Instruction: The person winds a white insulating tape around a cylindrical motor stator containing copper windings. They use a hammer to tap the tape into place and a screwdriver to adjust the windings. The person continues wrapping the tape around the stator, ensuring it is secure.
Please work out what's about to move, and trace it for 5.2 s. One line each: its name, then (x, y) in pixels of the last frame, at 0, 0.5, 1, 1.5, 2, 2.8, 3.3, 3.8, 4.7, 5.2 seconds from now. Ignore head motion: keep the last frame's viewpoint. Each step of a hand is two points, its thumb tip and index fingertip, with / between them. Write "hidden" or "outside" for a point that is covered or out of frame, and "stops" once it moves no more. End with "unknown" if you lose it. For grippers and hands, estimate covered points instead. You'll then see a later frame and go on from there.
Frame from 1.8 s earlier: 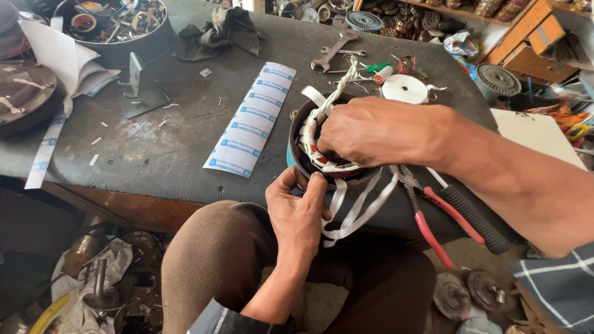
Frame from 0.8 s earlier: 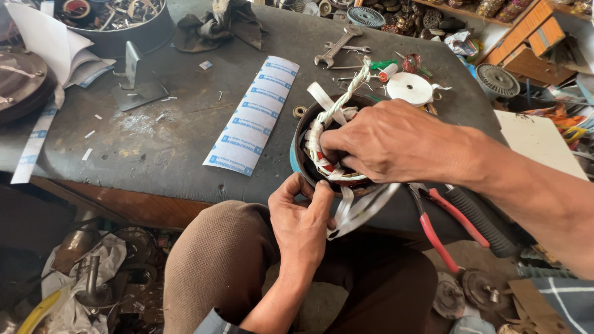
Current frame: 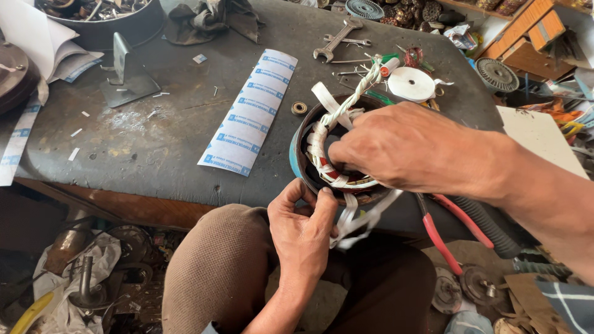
blue motor stator with copper windings: (330, 149) (336, 148) (342, 147) (342, 146) (347, 148) (347, 148) (346, 151) (346, 155) (357, 158) (357, 164)
white insulating tape strip: (360, 219) (359, 213) (362, 210) (358, 209) (361, 213) (363, 220) (362, 219) (362, 224) (345, 235) (339, 236)
left hand: (330, 188)/(324, 210) (332, 188)/(324, 211) (332, 188)/(325, 211) (332, 190)/(324, 212) (334, 189)/(329, 210) (332, 190)/(326, 212) (333, 190)/(327, 213) (335, 194)/(326, 216) (337, 194)/(330, 212) (334, 202)/(330, 219)
right hand: (350, 164)/(351, 160) (357, 167)/(358, 162) (356, 160)/(358, 155) (361, 166)/(371, 161) (367, 167)/(370, 164) (375, 168)/(356, 167) (358, 172)/(347, 163) (359, 169)/(354, 161) (469, 185)/(469, 163) (472, 122)/(469, 115)

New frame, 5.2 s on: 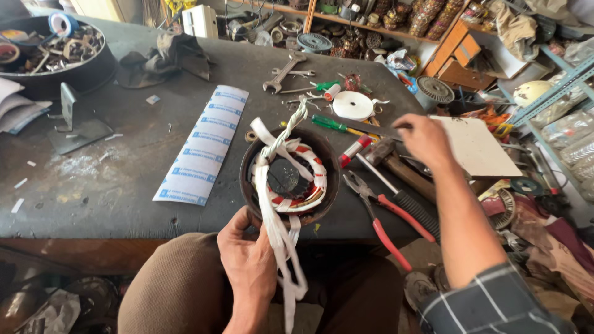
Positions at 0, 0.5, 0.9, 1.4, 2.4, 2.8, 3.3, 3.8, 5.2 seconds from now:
blue motor stator with copper windings: (291, 176) (289, 177) (288, 174) (289, 172) (279, 167) (278, 169) (279, 170) (280, 142) (284, 172)
white insulating tape strip: (282, 243) (277, 236) (274, 233) (275, 230) (278, 229) (274, 230) (288, 226) (286, 206) (282, 135)
green-handled screwdriver with yellow shaft: (345, 128) (336, 128) (403, 93) (424, 187) (340, 137) stops
left hand: (274, 212)/(273, 229) (275, 212)/(273, 231) (271, 211)/(270, 229) (273, 208)/(270, 228) (271, 203)/(265, 228) (274, 205)/(268, 227) (273, 208)/(269, 229) (270, 164)/(267, 189) (264, 73)/(282, 74)
right hand: (398, 131)/(394, 125) (340, 137)/(340, 122) (389, 100)/(434, 65) (415, 187)/(431, 179) (312, 213)/(302, 208) (305, 216)/(304, 212) (309, 219)/(292, 214) (326, 197)/(322, 178) (304, 141)/(318, 129)

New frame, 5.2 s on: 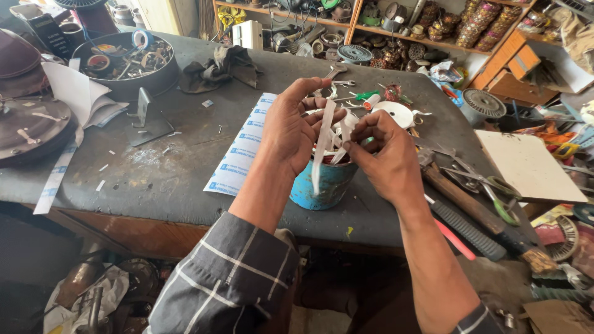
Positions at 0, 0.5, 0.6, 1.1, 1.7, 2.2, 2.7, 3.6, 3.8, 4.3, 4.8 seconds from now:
blue motor stator with copper windings: (324, 176) (324, 176) (324, 176) (322, 151) (336, 160) (334, 157) (334, 153) (334, 152) (334, 151) (334, 150) (332, 156)
white insulating tape strip: (324, 139) (318, 127) (318, 123) (319, 116) (373, 170) (407, 196) (398, 194) (360, 207) (356, 206) (364, 207) (366, 215)
left hand: (312, 81)/(328, 82) (296, 78)/(320, 81) (308, 83)/(323, 74) (338, 185)/(340, 149) (344, 183)/(340, 154) (339, 180)/(332, 154) (344, 177)/(338, 149) (345, 177)/(340, 149) (344, 176)/(340, 149) (344, 176)/(340, 149) (347, 178)/(349, 143)
right hand: (345, 146)/(359, 135) (334, 140)/(344, 130) (335, 142)/(341, 133) (337, 141)/(340, 136) (391, 135)/(378, 134) (423, 211)/(409, 208) (441, 226)/(429, 211) (379, 170)/(376, 188) (371, 176)/(370, 191) (361, 187)/(366, 179) (364, 179)/(357, 187)

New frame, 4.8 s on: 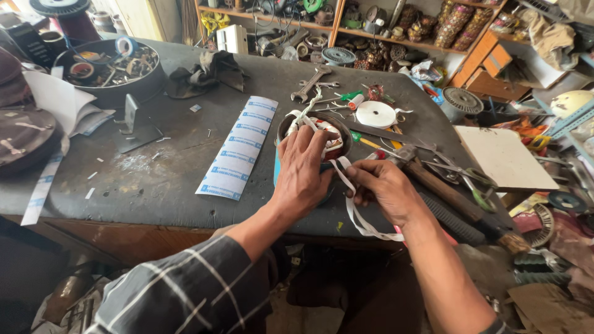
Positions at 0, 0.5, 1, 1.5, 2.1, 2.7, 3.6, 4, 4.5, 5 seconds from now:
blue motor stator with copper windings: (320, 150) (324, 157) (325, 159) (322, 164) (315, 178) (315, 176) (312, 155) (302, 162) stops
white insulating tape strip: (355, 204) (376, 237) (348, 189) (343, 161) (396, 214) (394, 203) (351, 143) (333, 152) (321, 135) (319, 140)
left hand: (334, 170)/(335, 136) (331, 171)/(335, 138) (333, 170)/(334, 138) (335, 173)/(334, 132) (341, 158)/(353, 115) (340, 149)/(356, 115) (329, 173)/(321, 107) (308, 160)/(313, 110) (306, 155)/(321, 101) (303, 152)/(321, 101)
right hand: (351, 170)/(345, 179) (436, 163)/(417, 171) (350, 180)/(350, 171) (355, 168)/(355, 164) (352, 160)/(351, 136) (335, 159)/(345, 137) (340, 144)/(340, 140) (326, 154)/(327, 149) (319, 139)/(315, 126) (316, 142)/(314, 131)

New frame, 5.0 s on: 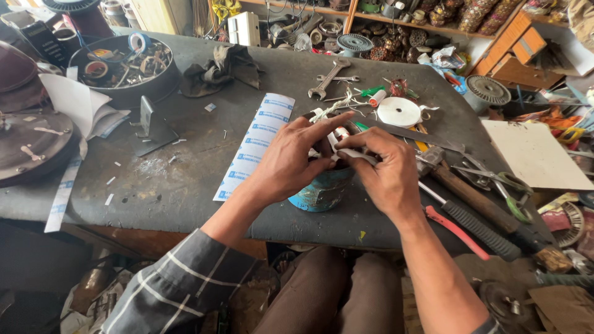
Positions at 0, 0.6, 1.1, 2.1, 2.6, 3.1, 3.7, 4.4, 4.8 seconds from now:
blue motor stator with copper windings: (321, 173) (321, 172) (333, 164) (325, 158) stops
white insulating tape strip: (348, 153) (335, 148) (369, 171) (353, 233) (346, 234) (342, 234) (339, 233) (339, 235) (334, 234)
red-tipped mallet with black grip: (447, 204) (447, 204) (447, 204) (454, 187) (400, 176) (404, 187) (410, 183) (395, 196) (411, 188)
left hand: (329, 166)/(351, 111) (323, 162)/(324, 102) (337, 167)/(355, 132) (332, 192)/(332, 195) (324, 193)/(320, 203) (316, 196)/(313, 206) (311, 200)/(307, 210) (314, 201)/(305, 215) (312, 201)/(302, 215)
right hand: (344, 154)/(342, 143) (337, 145)/(337, 136) (352, 170)/(354, 155) (467, 209)/(458, 179) (422, 213)/(402, 178) (411, 199)/(397, 166) (410, 194)/(392, 162) (407, 224)/(387, 186) (408, 203)/(393, 166)

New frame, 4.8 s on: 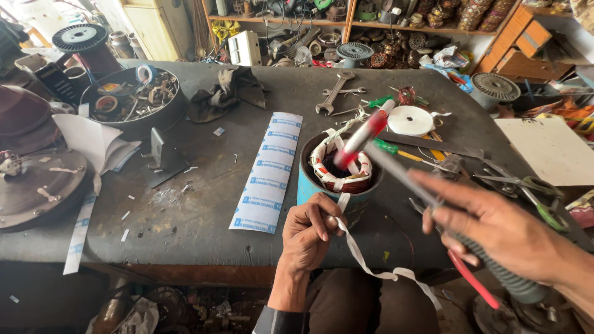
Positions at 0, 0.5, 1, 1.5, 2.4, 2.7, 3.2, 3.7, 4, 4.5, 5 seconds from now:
white insulating tape strip: (358, 256) (358, 254) (357, 254) (358, 253) (356, 252) (355, 255) (355, 255) (355, 255) (355, 252) (354, 255) (389, 258)
red-tipped mallet with black grip: (432, 199) (425, 210) (416, 215) (422, 214) (424, 202) (424, 215) (438, 206) (444, 197) (437, 192) (434, 200) (452, 195)
left hand: (332, 222)/(322, 237) (333, 222)/(323, 237) (336, 226)/(321, 238) (337, 224)/(323, 239) (333, 225)/(322, 237) (337, 228)/(322, 239) (337, 228)/(322, 239) (337, 227)/(322, 239) (335, 225)/(320, 237) (334, 227)/(319, 239) (362, 212)/(369, 205)
right hand: (434, 219)/(412, 180) (427, 225)/(406, 190) (420, 227)/(400, 191) (427, 230)/(405, 193) (430, 224)/(417, 176) (432, 221)/(408, 185) (448, 224)/(421, 186) (451, 208)/(424, 172) (431, 206)/(402, 172) (437, 214)/(418, 176) (449, 209)/(445, 170)

